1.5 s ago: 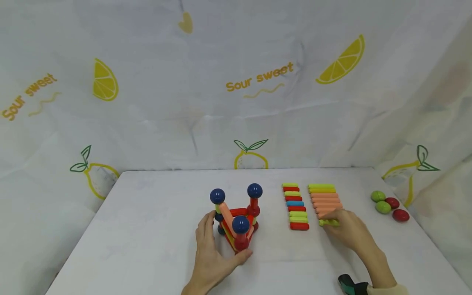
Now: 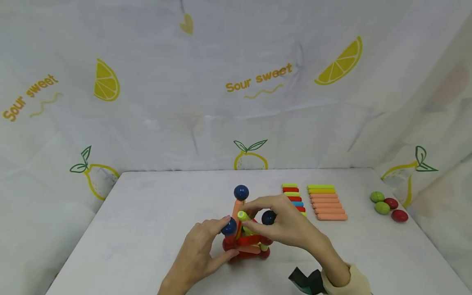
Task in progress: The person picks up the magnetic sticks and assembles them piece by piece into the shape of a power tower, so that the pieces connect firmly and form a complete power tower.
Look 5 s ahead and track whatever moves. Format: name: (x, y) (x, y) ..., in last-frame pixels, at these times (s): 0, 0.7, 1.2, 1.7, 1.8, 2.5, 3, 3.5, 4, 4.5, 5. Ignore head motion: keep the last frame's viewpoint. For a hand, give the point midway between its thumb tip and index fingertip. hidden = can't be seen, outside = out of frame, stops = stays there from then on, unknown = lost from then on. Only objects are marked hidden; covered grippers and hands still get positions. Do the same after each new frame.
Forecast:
magnetic stick and ball tower: (247, 232) (244, 227) (245, 227) (236, 221) (236, 221) (236, 221) (239, 224) (247, 230) stops
long yellow magnetic stick: (246, 221) (239, 220) (232, 213) stops
long peach magnetic stick: (332, 217) (332, 217) (332, 217) (330, 217) (330, 217) (324, 221) (306, 196) (257, 203) (242, 226) (244, 230) (244, 231)
left hand: (239, 236) (236, 225) (231, 226) (227, 219) (233, 222) (235, 224) (237, 223) (240, 226) (234, 226) (236, 232) (234, 231)
right hand: (246, 222) (242, 224) (257, 213) (316, 204) (323, 208) (326, 224) (305, 196) (261, 206) (243, 230) (247, 227) (297, 225)

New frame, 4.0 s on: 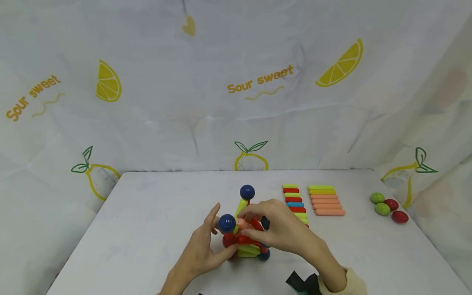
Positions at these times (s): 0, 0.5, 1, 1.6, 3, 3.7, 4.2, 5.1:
magnetic stick and ball tower: (246, 231) (247, 231) (248, 230) (249, 229) (242, 226) (235, 222) (243, 226) (238, 225)
short red magnetic stick: hidden hidden (295, 227) (293, 219) (230, 197) stops
short yellow magnetic stick: (304, 221) (304, 221) (304, 221) (304, 221) (304, 221) (296, 222) (281, 197) (237, 208)
left hand: (235, 226) (237, 233) (236, 231) (235, 231) (226, 223) (239, 225) (235, 229) (228, 227)
right hand: (244, 230) (249, 227) (297, 225) (292, 222) (269, 208) (298, 227) (284, 202) (240, 215)

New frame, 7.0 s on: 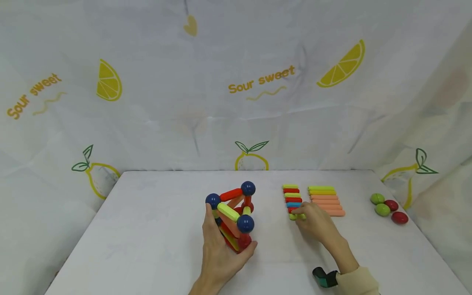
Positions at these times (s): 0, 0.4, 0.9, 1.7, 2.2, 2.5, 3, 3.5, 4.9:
magnetic stick and ball tower: (234, 220) (245, 224) (240, 222) (238, 223) (241, 222) (243, 224) (246, 227) stops
short yellow magnetic stick: (297, 216) (294, 214) (256, 199) (241, 211) (246, 218) stops
short red magnetic stick: (292, 210) (292, 210) (292, 210) (292, 210) (292, 210) (292, 210) (296, 210) (277, 189) (245, 177)
right hand: (300, 222) (294, 217) (257, 203) (239, 220) (270, 189) (293, 193) (299, 215) (280, 195) (263, 175)

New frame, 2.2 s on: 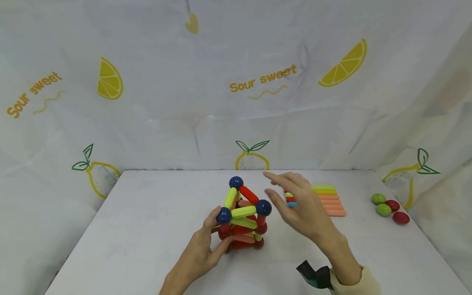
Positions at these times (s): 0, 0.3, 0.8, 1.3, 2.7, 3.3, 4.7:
short red magnetic stick: (297, 210) (297, 210) (297, 210) (278, 189) (246, 177) stops
short blue magnetic stick: (293, 204) (293, 204) (293, 204) hidden hidden (293, 208) (265, 178)
right hand: (271, 189) (295, 193) (300, 215) (281, 195) (265, 174) (297, 212) (291, 188)

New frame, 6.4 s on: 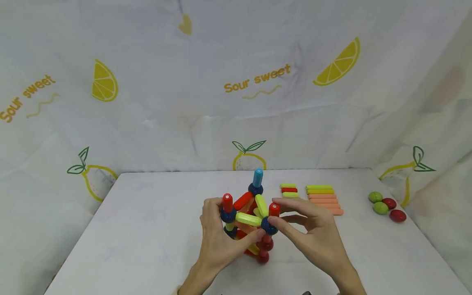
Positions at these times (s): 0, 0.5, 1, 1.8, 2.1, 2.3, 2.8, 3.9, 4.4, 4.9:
short red magnetic stick: (228, 203) (227, 205) (226, 213) stops
green magnetic ball: (380, 207) (380, 207) (380, 207) (379, 209) (368, 207) (328, 177) (252, 167) stops
red magnetic ball: (398, 216) (398, 216) (398, 216) (398, 216) (398, 216) (398, 216) (398, 216) hidden (355, 172) (275, 197)
left hand: (252, 216) (242, 209) (242, 218) (240, 228) stops
right hand: (278, 212) (272, 213) (315, 193) (387, 211) (371, 204) (333, 180) (253, 171) unknown

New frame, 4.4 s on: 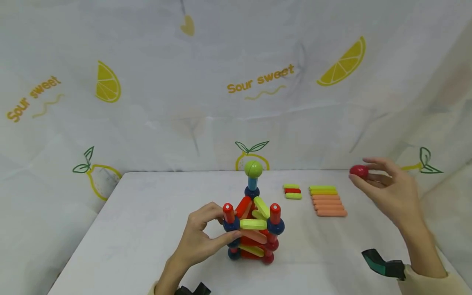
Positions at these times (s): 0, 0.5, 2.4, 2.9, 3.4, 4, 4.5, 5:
red magnetic ball: (359, 173) (277, 198) (282, 198) stops
green magnetic ball: (379, 199) (379, 199) (366, 201) (274, 188) (229, 203) stops
long peach magnetic stick: (332, 213) (332, 213) (332, 213) (332, 213) (332, 213) (332, 213) (332, 213) (322, 217)
right hand: (364, 176) (278, 207) (366, 198) (283, 198) (226, 212) (323, 183) (331, 221) (323, 216)

